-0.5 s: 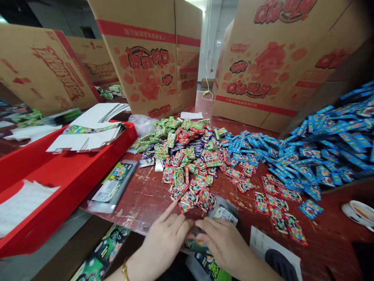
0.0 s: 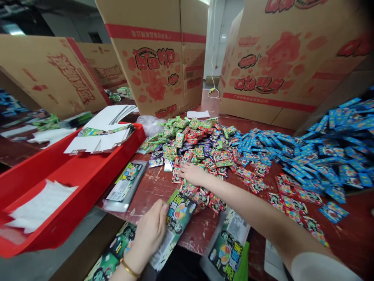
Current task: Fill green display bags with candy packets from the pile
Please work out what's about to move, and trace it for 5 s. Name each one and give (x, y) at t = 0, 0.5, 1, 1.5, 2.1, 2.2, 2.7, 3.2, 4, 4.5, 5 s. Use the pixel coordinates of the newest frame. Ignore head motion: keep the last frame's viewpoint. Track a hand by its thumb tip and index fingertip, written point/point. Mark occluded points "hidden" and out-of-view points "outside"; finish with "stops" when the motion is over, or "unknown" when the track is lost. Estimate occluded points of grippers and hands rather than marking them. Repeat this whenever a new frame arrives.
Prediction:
green display bag: (172, 229) (192, 225) (206, 228) (221, 231) (197, 237) (189, 234) (190, 228) (201, 236) (215, 230) (190, 201) (194, 213)
green candy packet: hidden (228, 179) (241, 192) (243, 207) hidden hidden hidden hidden hidden hidden hidden
red candy packet: hidden hidden hidden hidden (216, 181) (214, 183) (221, 193) (234, 207) (229, 196) hidden hidden
left hand: (165, 205)/(164, 217) (190, 203)/(192, 204) (206, 206)/(206, 213) (219, 213)/(218, 222) (202, 214)/(201, 218) (194, 212)/(192, 215) (192, 207)/(192, 211) (207, 209)/(206, 214) (219, 211)/(216, 212) (190, 189)/(188, 187) (194, 197)/(193, 197)
right hand: (184, 163)/(184, 170) (229, 182)/(231, 169) (241, 190)/(238, 183) (237, 204)/(234, 203) (228, 189)/(223, 194) (213, 187)/(216, 181) (233, 206)/(220, 178) (233, 202)/(229, 189) (249, 192)/(244, 190) (237, 163)/(234, 161) (242, 175)/(243, 167)

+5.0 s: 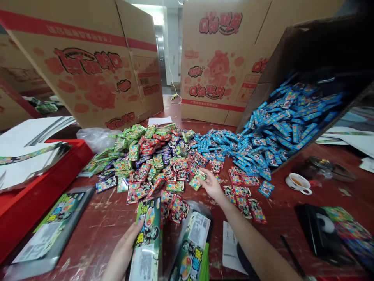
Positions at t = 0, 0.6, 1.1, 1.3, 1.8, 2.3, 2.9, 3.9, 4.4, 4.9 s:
green display bag: (147, 240) (140, 242) (146, 249) (154, 252) (151, 269) (160, 270) (172, 263) (172, 259) (173, 257) (174, 274)
green candy packet: (198, 180) (204, 192) stops
purple candy packet: hidden hidden (196, 176) (198, 183) (190, 208) (203, 202) (193, 210) hidden hidden hidden
blue candy packet: hidden hidden hidden hidden hidden hidden hidden (240, 164) (200, 195) (203, 221)
left hand: (146, 221)/(147, 220) (139, 224)/(139, 220) (147, 222)/(150, 219) (159, 220)/(161, 223) (160, 228)/(162, 236) (169, 234)/(175, 232) (177, 227)/(182, 226) unknown
right hand: (199, 179)/(200, 170) (180, 179)/(186, 170) (195, 178)/(197, 167) (200, 184)/(199, 171) (189, 213)/(194, 207) (199, 196)/(199, 188) (189, 215)/(190, 206) (245, 166)/(244, 164) (208, 207)/(209, 187) (206, 230)/(200, 212)

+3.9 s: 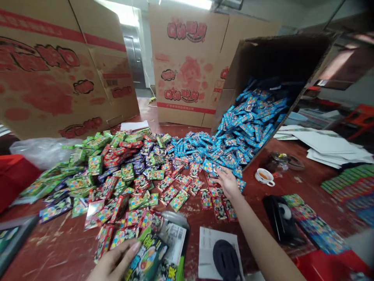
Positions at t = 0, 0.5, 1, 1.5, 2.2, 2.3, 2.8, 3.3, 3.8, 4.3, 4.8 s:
blue candy packet: (212, 168) (168, 209) (170, 241) (154, 258) hidden hidden hidden hidden hidden hidden hidden
right hand: (216, 169)/(216, 167) (175, 222)/(179, 199) (172, 251)/(167, 230) (156, 262)/(156, 254) outside/(146, 280) outside/(149, 268) outside/(147, 278) (194, 227)/(193, 221) (213, 229)/(213, 232) (207, 228)/(202, 213) (214, 235)/(210, 210)

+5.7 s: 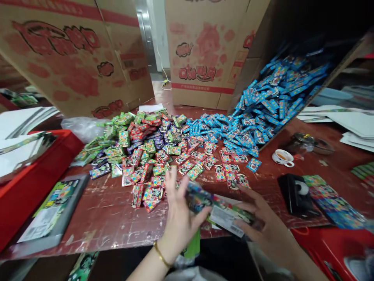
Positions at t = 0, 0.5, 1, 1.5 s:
green display bag: (217, 211) (194, 259) outside outside
left hand: (208, 203)/(192, 178) (190, 230)/(179, 203) (171, 233)/(173, 228) (176, 229)/(179, 223)
right hand: (237, 222)/(237, 188) (214, 217)/(229, 201) (188, 225)/(193, 206) (188, 225)/(195, 203)

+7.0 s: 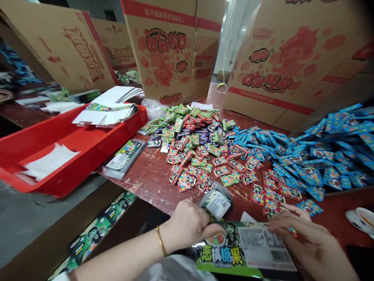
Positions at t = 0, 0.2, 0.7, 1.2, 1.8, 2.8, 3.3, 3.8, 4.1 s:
green display bag: (245, 250) (224, 242) (219, 227) (214, 213) (205, 222) (195, 203) (191, 196) (206, 214) (208, 217)
green candy packet: (230, 180) (230, 180) (230, 180) (230, 180) (230, 180) (238, 171) (258, 181) (240, 203) (237, 215)
left hand: (224, 232)/(203, 229) (234, 237)/(218, 228) (233, 199)/(228, 209) (214, 190)/(211, 191) (206, 225)/(207, 207) unknown
right hand: (272, 227)/(266, 229) (251, 222)/(247, 222) (236, 209)/(237, 207) (224, 207)/(218, 197) (215, 222)/(208, 212) (238, 175)/(234, 171) (259, 184)/(260, 176) (244, 196)/(235, 190) (233, 200)/(230, 197)

